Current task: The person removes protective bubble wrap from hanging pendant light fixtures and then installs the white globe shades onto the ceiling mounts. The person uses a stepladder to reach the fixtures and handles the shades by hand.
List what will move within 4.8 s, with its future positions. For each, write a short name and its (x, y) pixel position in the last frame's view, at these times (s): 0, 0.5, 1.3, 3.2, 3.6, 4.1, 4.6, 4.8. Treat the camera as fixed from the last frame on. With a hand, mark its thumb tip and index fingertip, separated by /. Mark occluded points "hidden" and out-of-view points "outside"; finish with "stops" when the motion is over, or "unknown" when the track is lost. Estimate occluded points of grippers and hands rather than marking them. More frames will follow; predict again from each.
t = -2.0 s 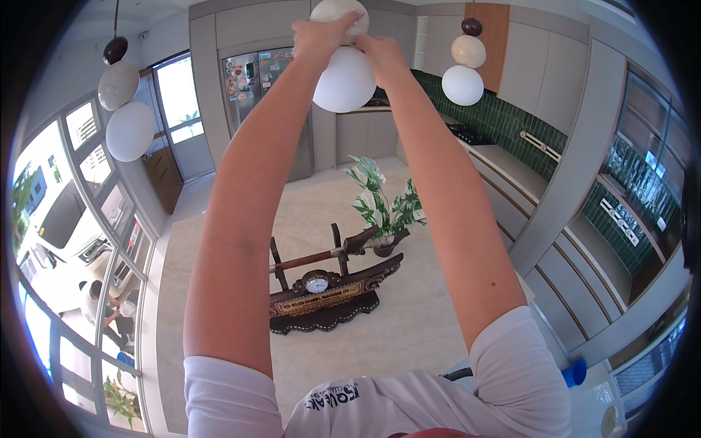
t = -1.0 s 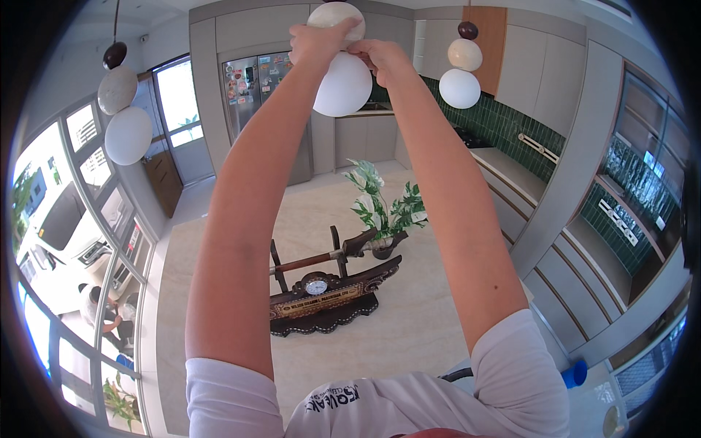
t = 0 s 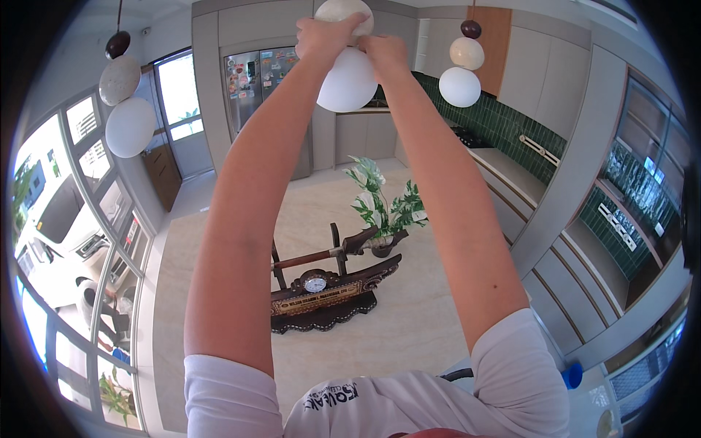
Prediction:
stacked globe pendant light: (347, 56) (341, 55) (333, 56) (325, 55) stops
small scrap of white plastic wrap: hidden (359, 46) (364, 42) hidden hidden (329, 335) hidden hidden
left hand: (364, 21)/(306, 26) (355, 16)/(313, 26) (340, 17)/(304, 23) (353, 348)/(355, 345) (346, 327)/(351, 335) (331, 332)/(336, 334) (332, 333)/(325, 344) (341, 362)/(335, 372)
right hand: (359, 43)/(361, 47) (363, 45)/(361, 48) (371, 43)/(365, 45) (425, 354)/(419, 352) (442, 336)/(437, 338) (418, 203)/(425, 182) (456, 89)/(497, 77) (461, 83)/(501, 72)

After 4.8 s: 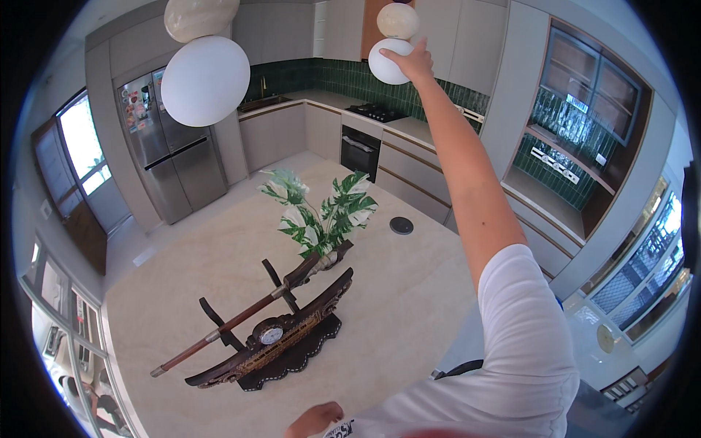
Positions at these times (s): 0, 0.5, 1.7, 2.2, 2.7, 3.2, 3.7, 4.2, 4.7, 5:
stacked globe pendant light: (394, 44) (387, 40) (383, 35) (392, 34) (399, 33) stops
left hand: (336, 404)/(334, 415) (343, 404)/(339, 412) (343, 169)/(337, 165) (382, 22)/(363, 24) (395, 18)/(383, 28) (397, 17)/(384, 29) (398, 17)/(389, 25) (385, 12)/(383, 21) (398, 14)/(391, 24) (398, 14)/(392, 24)
right hand: (381, 55)/(426, 37) (378, 42)/(396, 36) (389, 28)/(380, 33) (404, 25)/(390, 30) (408, 24)/(396, 30) stops

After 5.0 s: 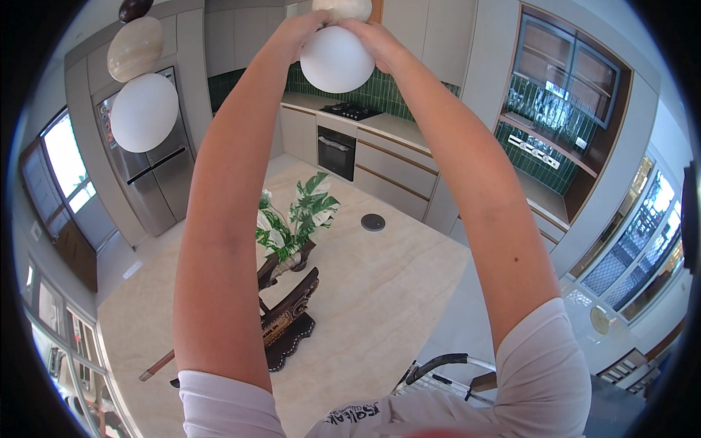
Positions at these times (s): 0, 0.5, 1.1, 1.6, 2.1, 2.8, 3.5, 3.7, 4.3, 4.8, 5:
left hand: (332, 16)/(331, 26) (318, 18)/(320, 25) (320, 13)/(320, 21) (321, 17)/(318, 23) (321, 10)/(323, 17) (323, 14)/(320, 21) (324, 12)/(326, 18) (326, 15)/(325, 19) (320, 17)/(318, 25) (327, 15)/(329, 20) (327, 16)/(329, 21)

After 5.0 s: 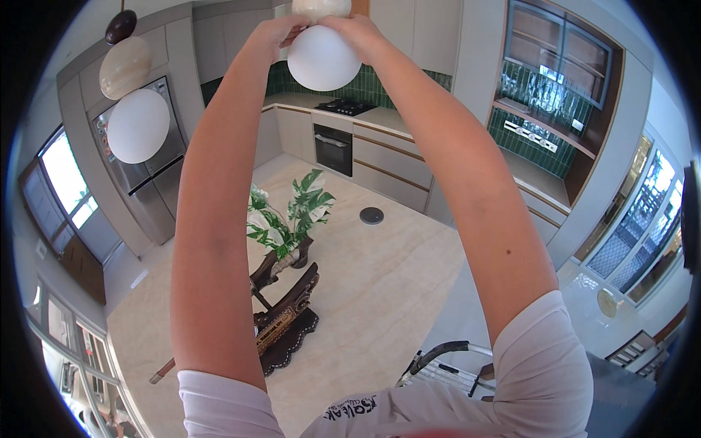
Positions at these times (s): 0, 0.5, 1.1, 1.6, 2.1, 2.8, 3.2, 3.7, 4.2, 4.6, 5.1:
small scrap of white plastic wrap: hidden hidden hidden (293, 22) (275, 33) (294, 61) (318, 115) (380, 258) (291, 289) (257, 334) (326, 413)
left hand: (305, 19)/(308, 23) (299, 18)/(298, 24) (294, 18)/(296, 27) (282, 20)/(287, 25) (273, 35)/(278, 39) (291, 63)/(298, 66) (334, 87)/(339, 93) (370, 253)/(373, 257) (283, 289)/(286, 291) (247, 343)/(254, 336) (322, 417)/(321, 419)
right hand: (321, 23)/(325, 30) (315, 23)/(323, 26) (324, 16)/(321, 26) (333, 10)/(324, 21) (336, 15)/(327, 24) (337, 23)/(332, 31) (350, 25)/(349, 33) (347, 16)/(343, 26) (339, 41)/(358, 43) (345, 45)/(381, 39) (458, 363)/(433, 348)

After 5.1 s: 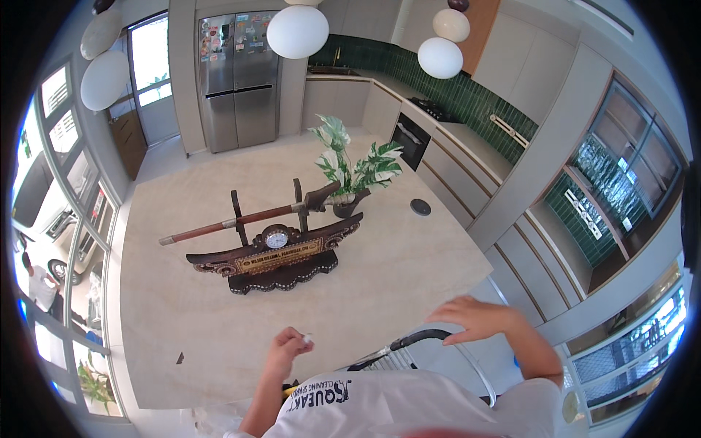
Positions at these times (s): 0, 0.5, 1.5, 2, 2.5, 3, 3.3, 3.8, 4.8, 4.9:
left hand: (302, 340)/(300, 341) (380, 345)/(379, 345) (243, 363)/(244, 361) (210, 380)/(214, 382) (208, 373)/(215, 378) (223, 357)/(227, 357) (241, 372)/(246, 368) (248, 382)/(253, 377) outside outside
right hand: (447, 341)/(433, 318) (458, 371)/(469, 355) (481, 360)/(490, 360) (490, 355)/(500, 353) (495, 341)/(508, 332) (406, 382)/(423, 370) (304, 433)/(311, 426) outside outside outside

